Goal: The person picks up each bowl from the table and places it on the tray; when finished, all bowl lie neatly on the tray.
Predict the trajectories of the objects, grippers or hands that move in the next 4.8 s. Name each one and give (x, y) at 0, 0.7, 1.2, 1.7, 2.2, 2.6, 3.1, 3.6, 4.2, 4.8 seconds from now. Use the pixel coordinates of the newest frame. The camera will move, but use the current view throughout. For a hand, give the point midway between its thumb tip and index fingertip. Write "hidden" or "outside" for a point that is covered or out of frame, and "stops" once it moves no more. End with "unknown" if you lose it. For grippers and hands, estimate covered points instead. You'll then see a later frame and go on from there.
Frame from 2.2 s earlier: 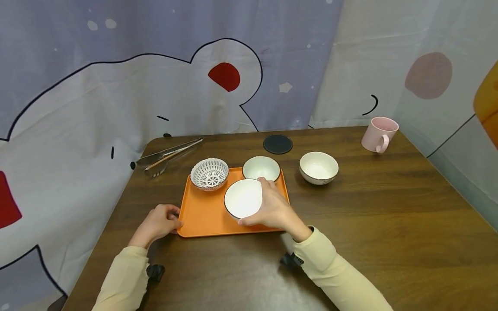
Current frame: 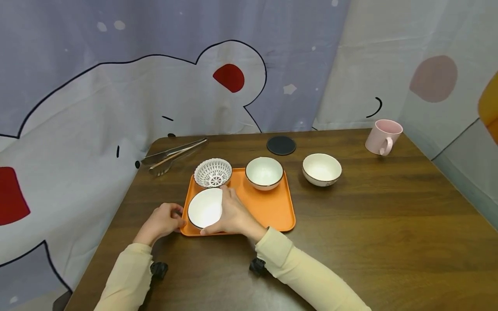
right hand: (210, 206) (217, 195) (232, 191) (248, 188) (263, 178) (279, 170) (299, 164) (317, 164) (326, 169) (320, 170)

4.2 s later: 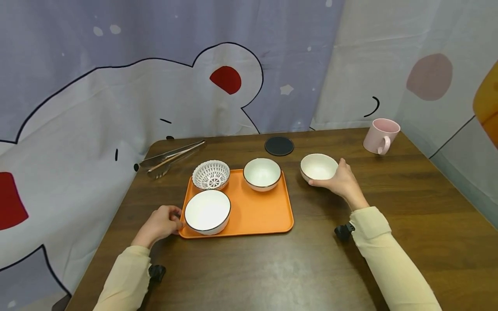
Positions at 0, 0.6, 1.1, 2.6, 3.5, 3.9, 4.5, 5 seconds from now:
cream bowl with dark rim: (320, 170) (319, 169) (319, 170) (316, 176) (308, 184) (301, 187) (285, 196) (271, 205)
right hand: (323, 169) (318, 170) (318, 170) (316, 177) (308, 185) (301, 189) (285, 197) (272, 206)

